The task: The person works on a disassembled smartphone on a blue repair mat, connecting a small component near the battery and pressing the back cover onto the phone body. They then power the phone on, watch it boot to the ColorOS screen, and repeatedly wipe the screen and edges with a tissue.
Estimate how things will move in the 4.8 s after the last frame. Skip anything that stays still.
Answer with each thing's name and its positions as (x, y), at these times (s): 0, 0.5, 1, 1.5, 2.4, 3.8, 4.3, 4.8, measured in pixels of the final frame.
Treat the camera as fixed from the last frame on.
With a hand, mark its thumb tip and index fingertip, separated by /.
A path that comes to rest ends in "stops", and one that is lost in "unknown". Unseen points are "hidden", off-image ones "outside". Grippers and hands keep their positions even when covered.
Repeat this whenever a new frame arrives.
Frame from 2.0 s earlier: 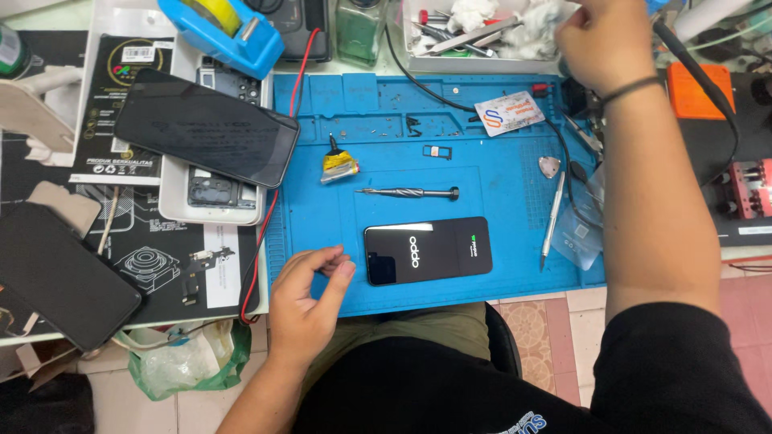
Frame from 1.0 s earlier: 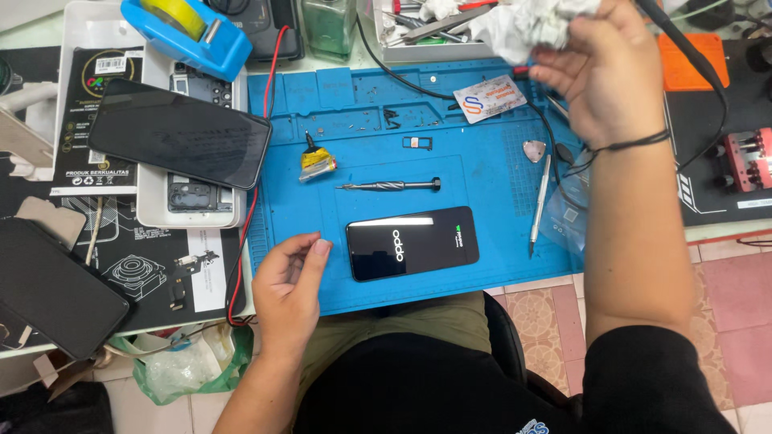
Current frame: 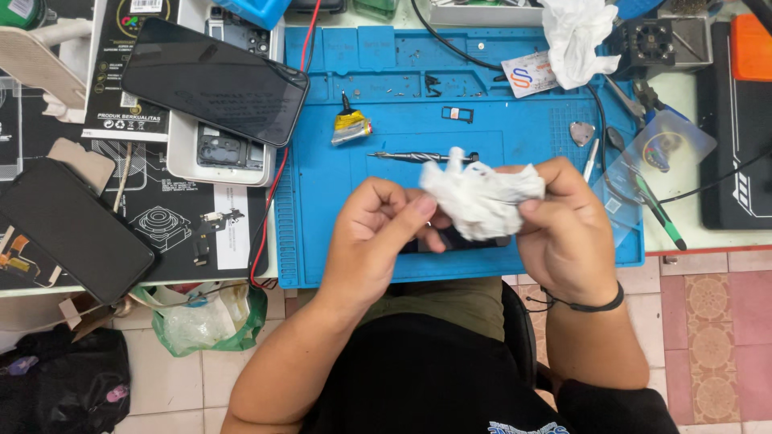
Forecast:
small crumpled white tissue: (480, 197) (465, 193) (460, 195) (438, 239) (473, 249) hidden hidden (483, 63)
left hand: (427, 209)/(417, 203) (438, 219)/(453, 199) (417, 209)/(438, 195) (424, 226)/(433, 210) (456, 271)/(454, 248) (356, 226)/(346, 223) (358, 227)/(346, 226) (446, 294)/(434, 254)
right hand: (523, 204)/(520, 187) (527, 200)/(518, 180) (479, 221)/(497, 199) (455, 262)/(455, 245) (488, 256)/(491, 232) unknown

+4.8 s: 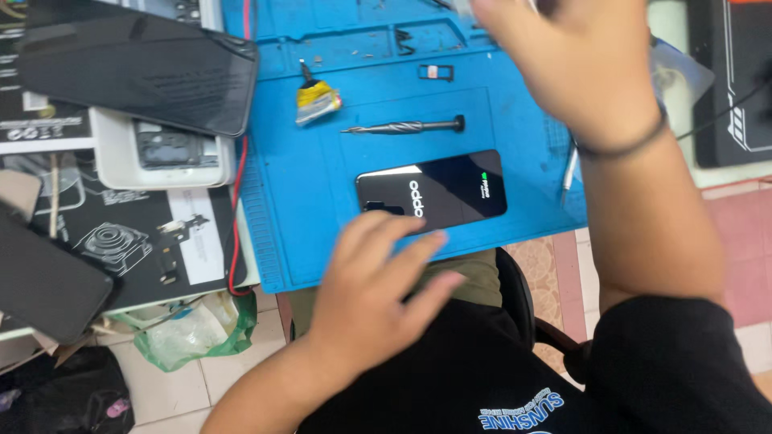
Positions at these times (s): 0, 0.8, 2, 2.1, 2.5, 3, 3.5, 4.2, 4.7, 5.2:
small crumpled white tissue: (464, 6) (517, 205) (504, 164) (500, 146) (497, 146) (501, 143) (498, 141) (504, 152) (378, 172) (462, 151)
left hand: (451, 282)/(434, 240) (494, 280)/(487, 195) (501, 282)/(484, 196) (500, 280)/(483, 198) (503, 281)/(484, 196) (500, 280)/(485, 197) (504, 279)/(485, 196) (503, 291)/(481, 198) (496, 299)/(473, 204) (498, 291)/(481, 196)
right hand: (498, 41)/(495, 16) (505, 230)/(513, 200) (505, 198)/(502, 159) (501, 181)/(499, 144) (496, 181)/(496, 144) (498, 179)/(497, 138) (495, 169)/(496, 135) (521, 177)/(495, 153) (411, 186)/(377, 169) (482, 163)/(458, 155)

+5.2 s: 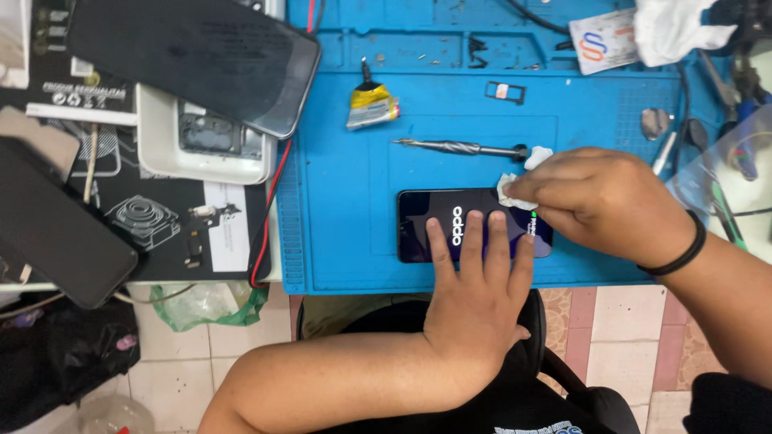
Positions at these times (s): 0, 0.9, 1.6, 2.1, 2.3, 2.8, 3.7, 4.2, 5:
small crumpled white tissue: (516, 187) (411, 188) (448, 186) (412, 190) (528, 185) (479, 188) (427, 191) (523, 189) (582, 213)
left hand: (522, 337)/(526, 236) (525, 338)/(524, 237) (530, 337)/(522, 236) (523, 337)/(522, 238) (523, 338)/(523, 241) (518, 326)/(521, 239) (515, 340)/(517, 246) (520, 339)/(523, 243) (533, 321)/(516, 250)
right hand: (536, 204)/(512, 191) (437, 207)/(412, 197) (477, 216)/(444, 193) (457, 208)/(413, 195) (544, 199)/(514, 188) (509, 205)/(470, 191) (469, 214)/(424, 193) (546, 201)/(507, 191) (599, 236)/(579, 206)

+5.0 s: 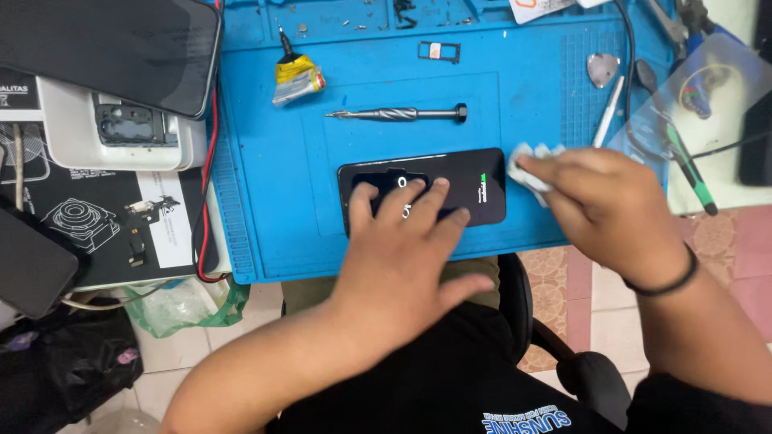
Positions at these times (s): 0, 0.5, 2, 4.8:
small crumpled white tissue: (528, 169) (529, 184) (389, 222) (413, 14)
left hand: (484, 285)/(461, 213) (471, 266)/(451, 218) (395, 196)/(372, 153) (380, 195)/(364, 164)
right hand: (549, 191)/(523, 162) (535, 204)/(521, 173) (400, 258)/(375, 246) (455, 63)/(454, 61)

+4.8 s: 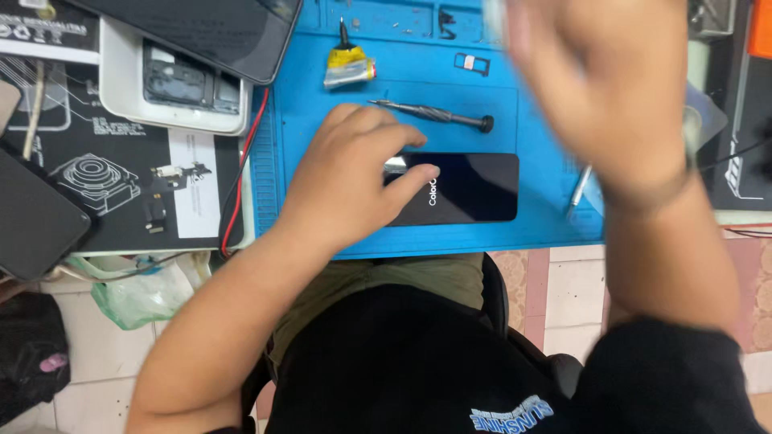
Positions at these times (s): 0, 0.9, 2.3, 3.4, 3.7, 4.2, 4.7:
small crumpled white tissue: (495, 19) (476, 213) (531, 215) (373, 147) (378, 170) (375, 178) (373, 146)
left hand: (428, 178)/(416, 148) (431, 182)/(416, 149) (480, 240)/(474, 191) (473, 307)/(472, 221) (478, 284)/(479, 233) (468, 265)/(473, 228) (465, 264)/(471, 235)
right hand: (522, 65)/(523, 63) (494, 241)/(463, 219) (531, 235)/(533, 207) (412, 191)/(380, 164) (391, 210)/(359, 171) (374, 200)/(356, 166) (371, 186)/(349, 148)

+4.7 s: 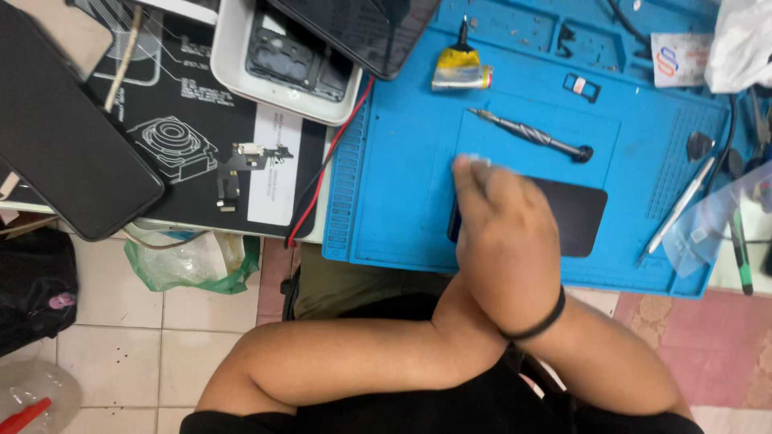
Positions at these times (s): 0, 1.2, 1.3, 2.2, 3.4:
left hand: (527, 294)/(536, 264) (557, 170)/(563, 165) (542, 171)/(542, 176) (521, 209)/(543, 166) (523, 201)/(529, 180)
right hand: (465, 204)/(452, 160) (458, 256)/(452, 242) (466, 273)/(452, 251) (468, 256)/(456, 221) (462, 262)/(459, 225)

